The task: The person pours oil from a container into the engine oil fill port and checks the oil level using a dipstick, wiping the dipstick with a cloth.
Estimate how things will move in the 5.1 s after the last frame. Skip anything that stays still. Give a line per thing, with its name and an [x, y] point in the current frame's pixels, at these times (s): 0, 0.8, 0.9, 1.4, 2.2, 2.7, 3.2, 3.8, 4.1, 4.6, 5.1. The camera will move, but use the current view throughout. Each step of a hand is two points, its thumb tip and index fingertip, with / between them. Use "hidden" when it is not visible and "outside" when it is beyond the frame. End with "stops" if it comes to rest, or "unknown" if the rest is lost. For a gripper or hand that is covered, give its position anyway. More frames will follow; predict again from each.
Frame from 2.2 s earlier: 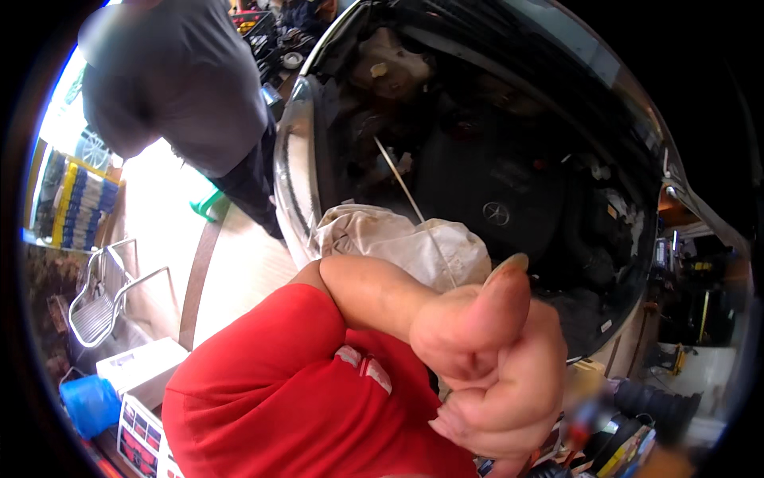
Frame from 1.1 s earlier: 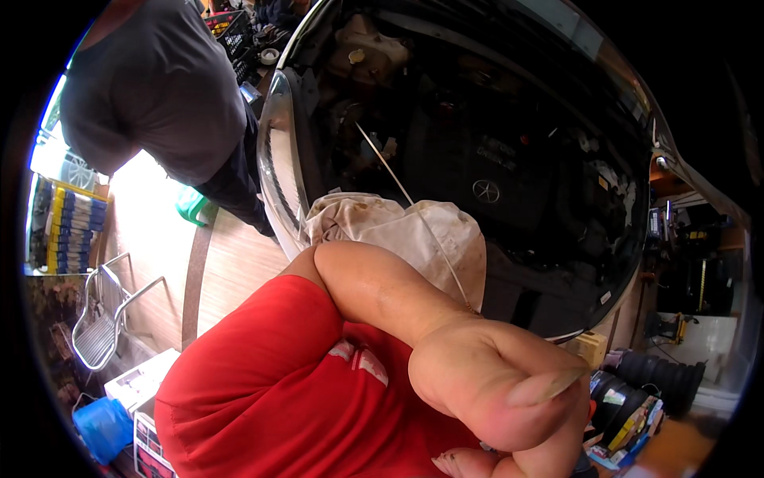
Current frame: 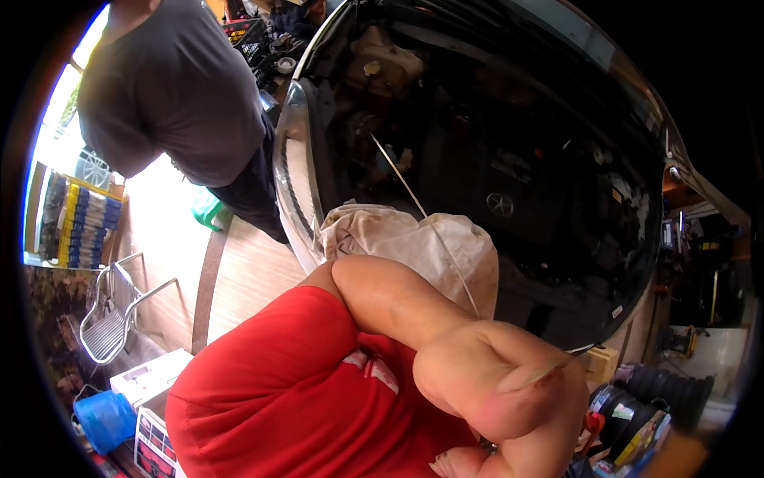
metal oil dipstick with orange handle: [430, 222] [438, 226] [449, 242] [447, 215] stops
gold oil jug with red label: hidden outside outside outside outside [514, 458] [518, 434] stops
left hand: [421, 390]/[429, 438] [440, 253]/[458, 224] [436, 260]/[461, 233] [435, 237]/[456, 207] [442, 388]/[464, 384] [449, 450]/[485, 434] [454, 432]/[484, 415] [457, 423]/[486, 408] stops
right hand: [486, 332]/[484, 328] [481, 285]/[477, 279] [487, 303]/[483, 298] [464, 466]/[459, 468] outside outside [529, 475]/[564, 450] [529, 472]/[559, 449] [527, 474]/[555, 451] [524, 475]/[562, 450] [524, 476]/[561, 451]

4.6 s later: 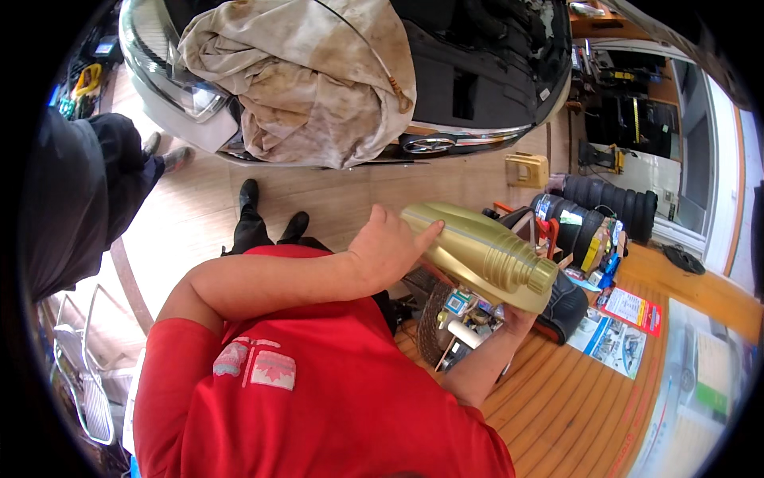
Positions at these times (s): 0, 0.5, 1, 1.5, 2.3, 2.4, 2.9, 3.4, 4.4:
gold oil jug with red label: [480, 253] [480, 253] [481, 253] [482, 256] [467, 373] [462, 378] [459, 361] [455, 362] hidden
left hand: [405, 250]/[436, 221] [406, 248]/[438, 221] [404, 247]/[438, 221] [398, 253]/[432, 229] [301, 219]/[324, 187] [317, 221]/[341, 190] [358, 256]/[380, 227] [365, 274]/[377, 240] [306, 110]/[313, 85]
right hand: [512, 299]/[540, 262] [513, 299]/[540, 262] [517, 293]/[536, 263] [513, 303]/[537, 266] [467, 392]/[475, 386] [462, 393]/[468, 390] [443, 374]/[448, 379] [441, 372]/[438, 380] [398, 122]/[415, 106]

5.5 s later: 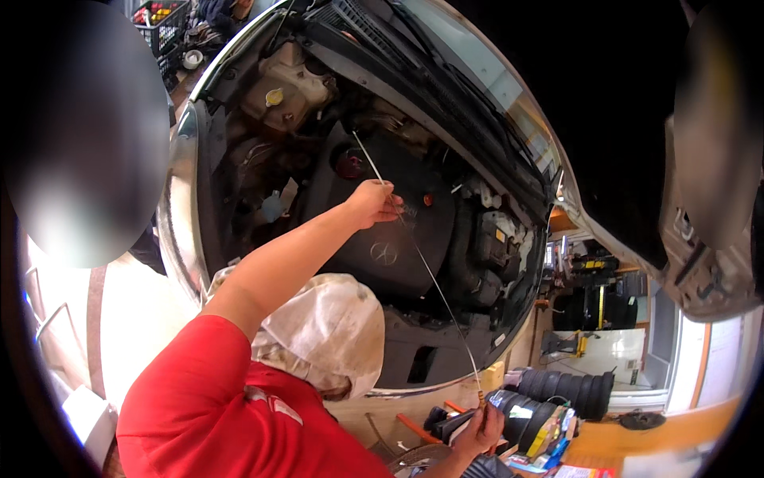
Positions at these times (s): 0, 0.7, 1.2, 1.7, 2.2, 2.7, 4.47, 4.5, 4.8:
metal oil dipstick with orange handle: [424, 261] [442, 202] [443, 200] [410, 136] [368, 138] [366, 137] stops
left hand: [389, 184]/[392, 187] [393, 155]/[397, 158] [386, 151]/[392, 155] [413, 228]/[412, 220] [389, 254]/[385, 254] [394, 258]/[391, 260] stops
right hand: [478, 412]/[487, 403] [530, 331]/[538, 320] [529, 310]/[535, 296] [459, 168]/[460, 154] [376, 139]/[377, 136] [372, 136]/[368, 134] [358, 139]/[364, 134] stops

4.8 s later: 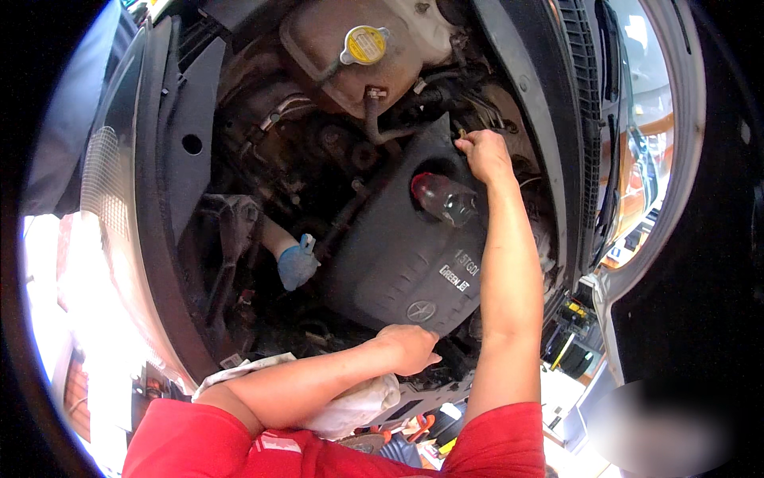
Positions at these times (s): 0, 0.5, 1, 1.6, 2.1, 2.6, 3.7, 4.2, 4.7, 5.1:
metal oil dipstick with orange handle: [461, 135] [461, 135] hidden hidden hidden hidden hidden hidden hidden [455, 95]
left hand: [438, 359]/[429, 341] [436, 359]/[428, 341] [425, 349]/[421, 338] [419, 348]/[414, 341] [430, 327]/[427, 308] [445, 320]/[444, 299] [443, 322]/[439, 298] [444, 320]/[441, 297] [443, 319]/[438, 299] [441, 316]/[432, 298]
right hand: [458, 143]/[464, 141] [453, 142]/[462, 139] [442, 131]/[448, 128] [454, 138]/[447, 132] [456, 130]/[465, 121] [454, 112]/[463, 104] [452, 114]/[458, 106] [449, 109]/[459, 104] stops

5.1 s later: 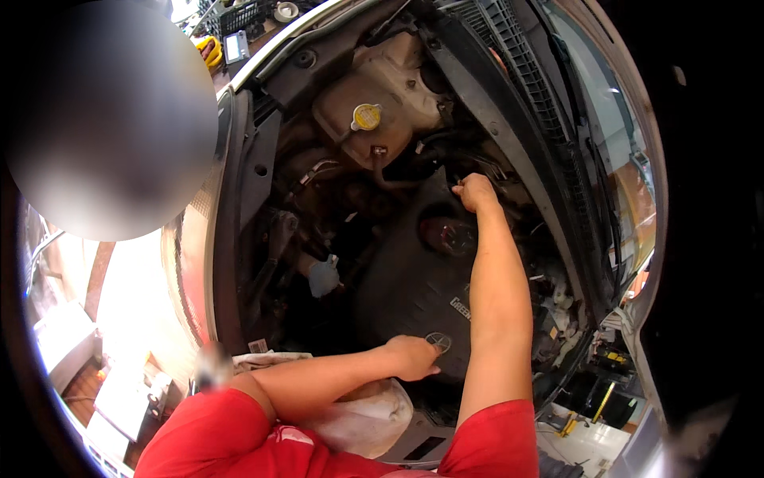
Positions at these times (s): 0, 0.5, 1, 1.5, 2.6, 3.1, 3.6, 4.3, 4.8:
metal oil dipstick with orange handle: [458, 180] [525, 316] [491, 405] [432, 447] outside [419, 472] stops
left hand: [436, 370]/[431, 356] [472, 264]/[479, 274] [498, 296]/[503, 294] [420, 433]/[431, 433] [349, 468]/[373, 462] [358, 468]/[382, 463] [354, 462]/[378, 459] [355, 454]/[377, 452] [317, 413]/[365, 441]
right hand: [454, 191]/[463, 191] [509, 392]/[531, 393] outside outside outside outside outside stops

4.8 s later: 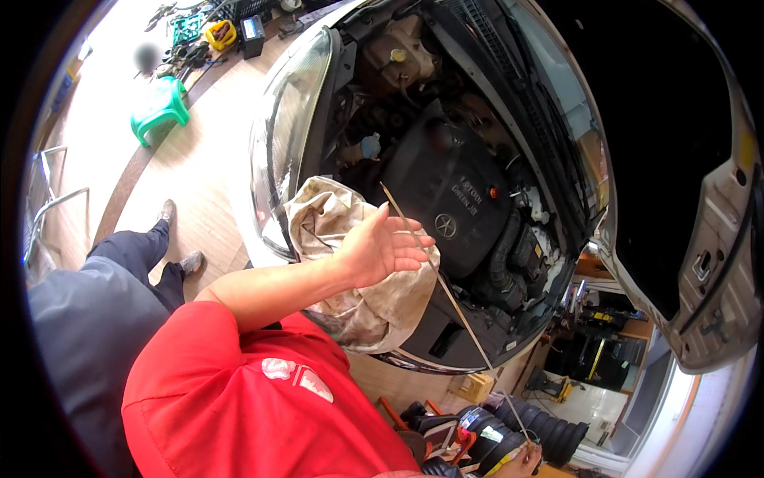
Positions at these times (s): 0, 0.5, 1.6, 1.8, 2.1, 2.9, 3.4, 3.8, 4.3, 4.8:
metal oil dipstick with orange handle: [457, 308] [457, 307] [457, 298] [456, 294] [456, 291] [458, 296] [459, 298] [459, 298] [459, 300] [505, 278]
left hand: [382, 202]/[420, 225] [378, 196]/[414, 222] [375, 185]/[410, 209] [371, 180]/[405, 204] [371, 177]/[403, 198] [368, 178]/[399, 199] [372, 180]/[400, 203] [372, 179]/[402, 202] [375, 181]/[406, 204] [470, 180]/[475, 184]
right hand: [528, 448]/[535, 445] [532, 448]/[536, 447] [537, 446]/[543, 445] [537, 445]/[544, 445] [542, 445]/[547, 448] [543, 445]/[547, 448] [542, 445]/[547, 448] [542, 444]/[547, 445] [540, 447]/[545, 447] [537, 436]/[543, 436]

